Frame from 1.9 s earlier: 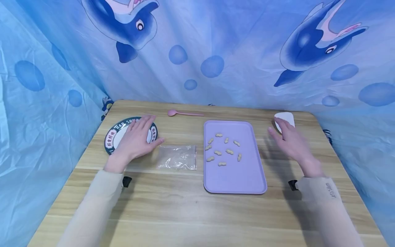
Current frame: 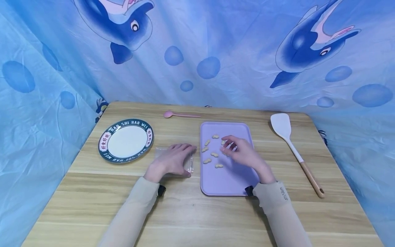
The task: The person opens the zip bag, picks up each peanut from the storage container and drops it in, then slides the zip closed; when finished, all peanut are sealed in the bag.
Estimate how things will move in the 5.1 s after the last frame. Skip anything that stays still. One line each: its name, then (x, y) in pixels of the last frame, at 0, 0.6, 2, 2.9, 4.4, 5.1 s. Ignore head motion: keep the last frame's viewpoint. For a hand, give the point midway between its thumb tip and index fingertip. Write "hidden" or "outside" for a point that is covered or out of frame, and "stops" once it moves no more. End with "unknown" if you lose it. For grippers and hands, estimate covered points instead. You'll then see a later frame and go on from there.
clear plastic zip bag: (182, 161) (182, 161) (191, 161) (197, 163) (192, 160) (189, 167)
left hand: (190, 162) (190, 162) (198, 161) (205, 163) (196, 158) (201, 161)
right hand: (219, 146) (218, 147) (209, 153) (202, 163) (204, 159) (201, 164)

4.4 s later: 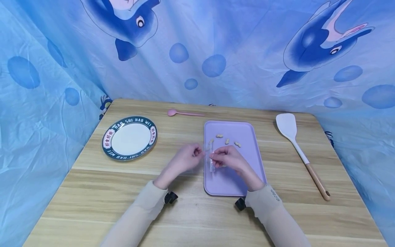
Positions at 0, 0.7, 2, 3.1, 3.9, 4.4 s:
clear plastic zip bag: (197, 161) (195, 167) stops
left hand: (200, 157) (204, 160) (202, 162) (202, 164) (198, 163) (194, 163)
right hand: (207, 158) (205, 163) (201, 165) (203, 165) (207, 166) (209, 165)

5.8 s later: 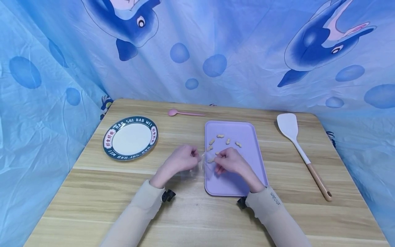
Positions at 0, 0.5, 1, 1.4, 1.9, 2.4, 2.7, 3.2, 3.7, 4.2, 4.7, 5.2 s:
peanut in shell: (238, 144) (238, 144) (238, 144) (238, 144) (238, 144) (238, 144) (238, 144) (238, 144) (238, 144) (238, 142) (228, 141) (215, 154)
left hand: (194, 161) (207, 161) stops
right hand: (213, 165) (212, 164) (211, 165) (211, 166) (210, 165) (227, 146) (238, 138) (235, 145) (235, 146) (235, 144) (224, 144) (212, 158)

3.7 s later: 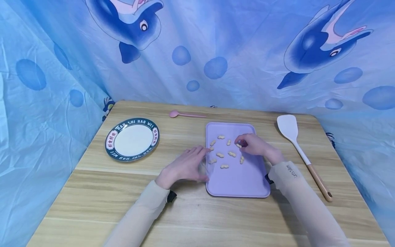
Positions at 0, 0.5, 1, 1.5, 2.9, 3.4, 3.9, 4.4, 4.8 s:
peanut in shell: (239, 145) (238, 143) (229, 142) (217, 154) hidden hidden hidden hidden hidden
right hand: (236, 147) (235, 145) (225, 145) (213, 159) (219, 155) (235, 149) (239, 157) (238, 163) (239, 163)

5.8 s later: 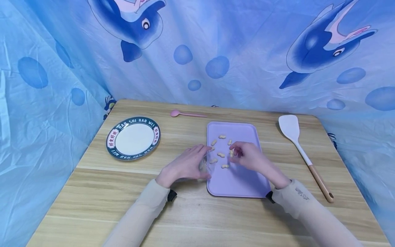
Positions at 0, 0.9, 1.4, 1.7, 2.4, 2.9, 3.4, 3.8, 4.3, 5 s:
peanut in shell: (231, 154) (214, 160) hidden hidden hidden hidden hidden hidden hidden hidden
right hand: (228, 157) (209, 165) (209, 165) (208, 165) (214, 159) (227, 147) (230, 151) stops

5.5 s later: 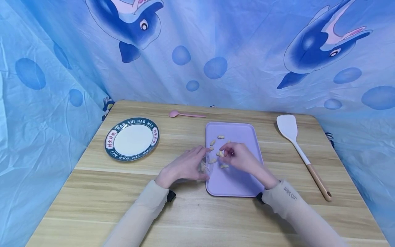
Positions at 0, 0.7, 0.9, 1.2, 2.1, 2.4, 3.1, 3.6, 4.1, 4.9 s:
peanut in shell: (222, 153) (213, 160) (211, 162) (205, 165) hidden hidden hidden hidden hidden hidden
right hand: (217, 157) (208, 165) (208, 165) (208, 165) (212, 160) (220, 150) (226, 141) stops

